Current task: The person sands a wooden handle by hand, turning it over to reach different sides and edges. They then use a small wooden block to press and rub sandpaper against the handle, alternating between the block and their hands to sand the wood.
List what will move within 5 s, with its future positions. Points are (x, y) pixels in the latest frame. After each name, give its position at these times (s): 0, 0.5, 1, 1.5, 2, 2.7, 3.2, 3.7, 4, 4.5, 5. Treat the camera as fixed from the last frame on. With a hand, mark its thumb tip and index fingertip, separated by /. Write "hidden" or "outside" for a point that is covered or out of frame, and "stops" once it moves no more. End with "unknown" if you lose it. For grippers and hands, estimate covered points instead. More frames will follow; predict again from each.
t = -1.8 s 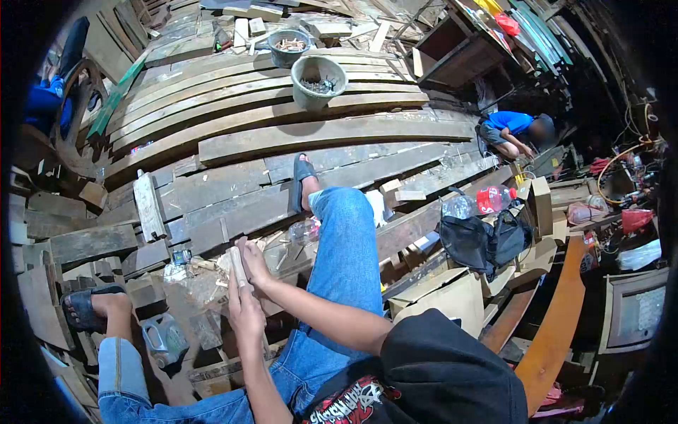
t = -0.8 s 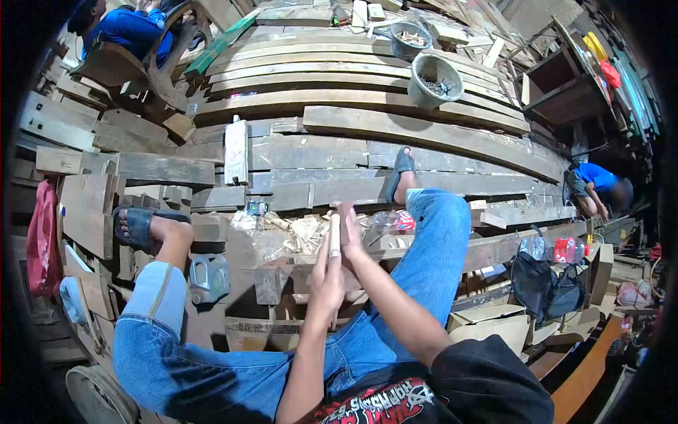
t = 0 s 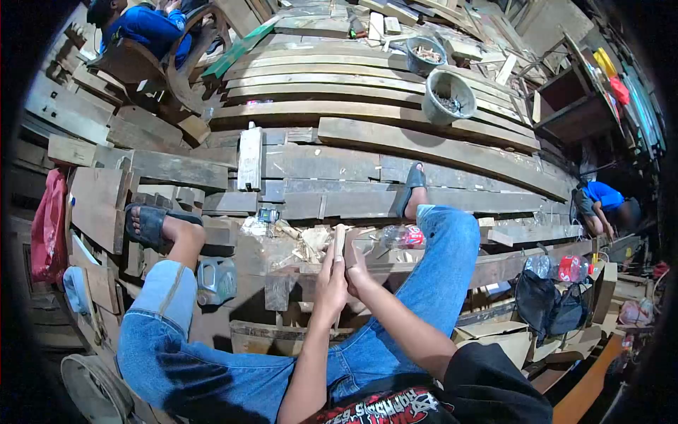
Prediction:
pale wooden handle: (339, 247) (344, 248) (340, 249) (331, 248) (335, 243) (335, 241) (338, 257) (345, 266) (341, 247) (306, 240) (303, 244)
reddish-brown sandpaper piece: (351, 249) (359, 224) (359, 230) (352, 233) (368, 215) (372, 207) (359, 205) (324, 232) stops
left hand: (339, 256)/(335, 240) (339, 256)/(335, 239) (339, 257)/(339, 241) (333, 257)/(326, 240) (338, 255)/(330, 234) (339, 258)/(328, 234) (346, 266)/(327, 242) (351, 277)/(335, 253) (346, 261)/(338, 255) (314, 248)/(305, 246) (308, 247)/(310, 250)
right hand: (353, 229)/(334, 231) (353, 213)/(338, 215) (353, 214)/(335, 222) (347, 221)/(319, 235) (369, 214)/(333, 212) (379, 208)/(336, 203) (374, 204)/(342, 196) (340, 214)/(337, 213) (362, 197)/(352, 204) (321, 243)/(329, 240) (317, 232)/(320, 226)

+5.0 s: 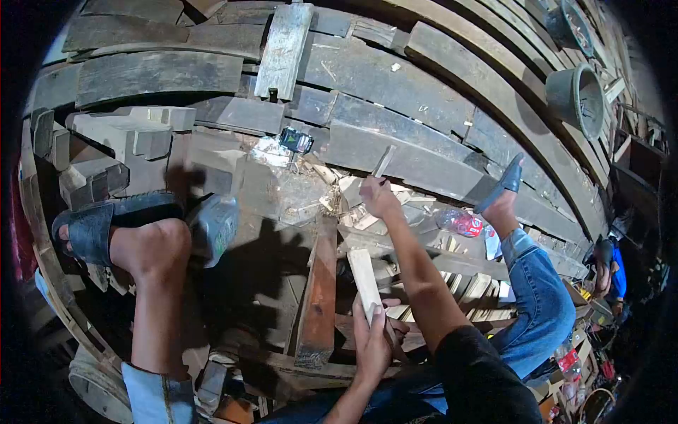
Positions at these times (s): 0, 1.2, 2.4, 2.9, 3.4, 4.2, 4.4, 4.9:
pale wooden handle: (367, 286) (413, 348) (435, 363) (434, 371) (455, 372) (450, 363) (466, 365) (461, 372)
reddish-brown sandpaper piece: (370, 187) (422, 233) (469, 311) (448, 295) (489, 284) (468, 298) (492, 283) (488, 287)
left hand: (379, 307)/(374, 293) (419, 360)/(423, 350) (420, 380)/(416, 356) (421, 385)/(421, 362) (439, 387)/(447, 362) (435, 379)/(438, 353) (447, 384)/(450, 357) (450, 388)/(432, 373)
right hand: (365, 194)/(370, 182) (423, 236)/(426, 224) (485, 330)/(476, 323) (465, 305)/(457, 300) (506, 311)/(498, 292) (488, 316)/(473, 297) (510, 310)/(495, 299) (514, 310)/(484, 304)

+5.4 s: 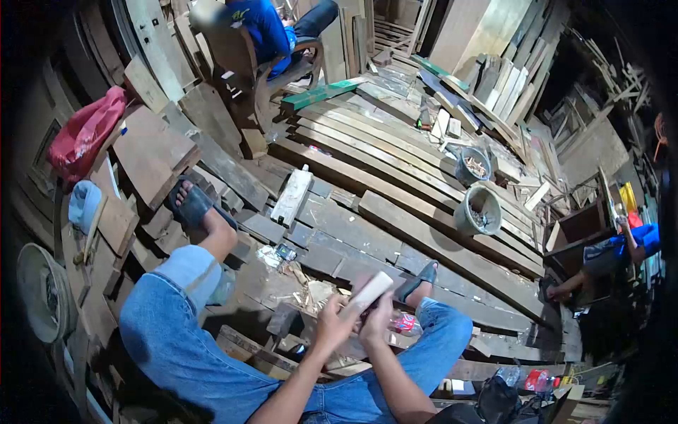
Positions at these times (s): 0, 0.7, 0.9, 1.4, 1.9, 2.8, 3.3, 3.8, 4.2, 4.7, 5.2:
pale wooden handle: (363, 298) (354, 286) (365, 296) (367, 297) (355, 294) (360, 298) (347, 299) (360, 297) stops
reddish-brown sandpaper piece: (368, 293) (379, 286) (384, 278) (386, 288) (381, 288) (379, 273) (358, 288) (373, 269) (364, 275) (364, 284) (374, 275)
left hand: (359, 305)/(350, 308) (347, 295)/(335, 304) (355, 305)/(344, 311) (358, 305)/(350, 313) (345, 301)/(343, 314) (347, 303)/(356, 327) (339, 304)/(357, 325) (344, 302)/(354, 330) (344, 299)/(348, 321) (353, 303)/(353, 323) (353, 305)/(351, 322)
right hand: (392, 290)/(374, 282) (390, 284)/(375, 283) (401, 280)/(387, 276) (402, 286)/(388, 284) (386, 292)/(371, 295) (379, 284)/(372, 296) (359, 292)/(355, 285) (378, 279)/(366, 286) (377, 283)/(363, 280) (377, 288)/(364, 285) (384, 283)/(371, 286)

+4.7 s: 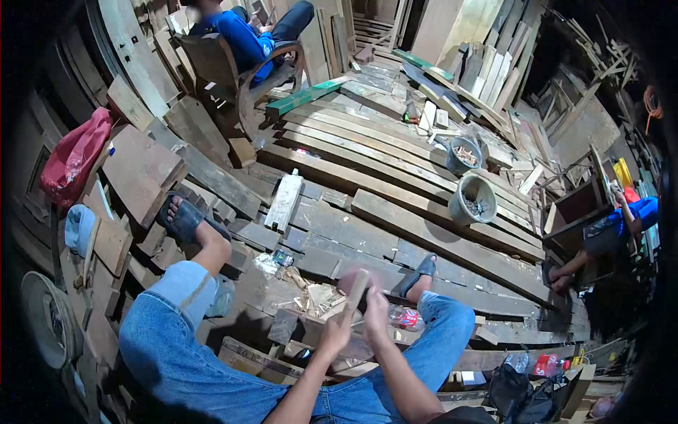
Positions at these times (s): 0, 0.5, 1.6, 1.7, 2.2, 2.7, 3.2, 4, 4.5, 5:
reddish-brown sandpaper piece: (360, 284) (370, 274) (355, 287) (366, 271) (352, 286) (366, 274) (352, 291) (369, 271) (369, 282) (366, 274)
left hand: (351, 304)/(353, 324) (351, 306)/(351, 323) (343, 301)/(343, 318) (348, 306)/(348, 320) (344, 303)/(341, 314) (355, 308)/(346, 318) (344, 302)/(338, 316) (351, 312)/(343, 326) (348, 303)/(341, 317) (352, 310)/(347, 320)
right hand: (374, 286)/(361, 285) (380, 282)/(368, 285) (363, 289)/(353, 289) (377, 277)/(366, 282) (368, 287)/(357, 293) (380, 277)/(365, 284) (356, 294)/(353, 303) (381, 277)/(371, 285) (371, 287)/(361, 292) (380, 276)/(369, 287)

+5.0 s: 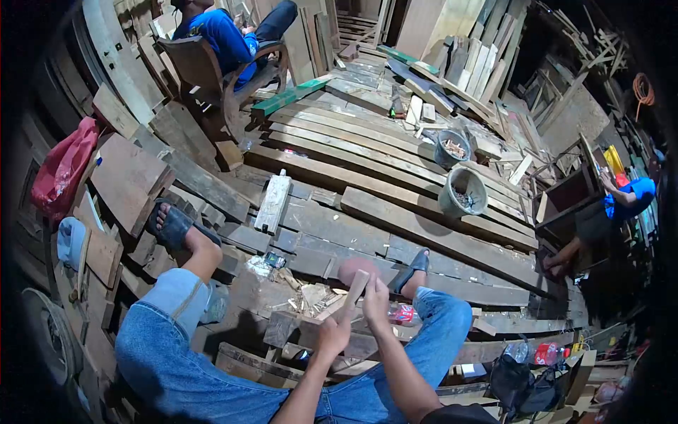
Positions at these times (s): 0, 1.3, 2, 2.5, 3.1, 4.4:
pale wooden handle: (353, 297) (350, 298) (348, 296) (333, 292) stops
reddish-brown sandpaper piece: (358, 272) (357, 275) (360, 272) (348, 289) stops
right hand: (372, 274)/(362, 285) (366, 279)/(358, 289) (363, 283)/(355, 296) (347, 296)/(342, 307) (349, 295)/(348, 306) (350, 297)/(347, 309)

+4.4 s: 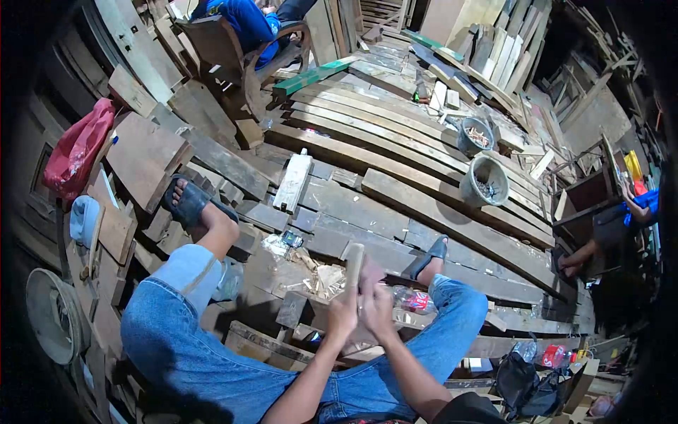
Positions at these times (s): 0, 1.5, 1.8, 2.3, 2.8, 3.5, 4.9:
pale wooden handle: (353, 276) (360, 283) (370, 285) (365, 285) (373, 282) (332, 278) (353, 275)
reddish-brown sandpaper piece: (369, 275) (364, 269) (380, 262) (386, 254) (389, 257) (424, 253) (385, 263)
left hand: (355, 284)/(360, 299) (362, 292)/(362, 296) (368, 294)/(364, 305) (364, 302)/(357, 300) (374, 298)/(370, 296) (344, 290)/(337, 281) (349, 282)/(359, 292)
right hand: (368, 280)/(364, 292) (373, 276)/(366, 290) (386, 270)/(377, 283) (390, 267)/(377, 272) (399, 267)/(385, 264) (437, 261)/(432, 254) (392, 261)/(394, 255)

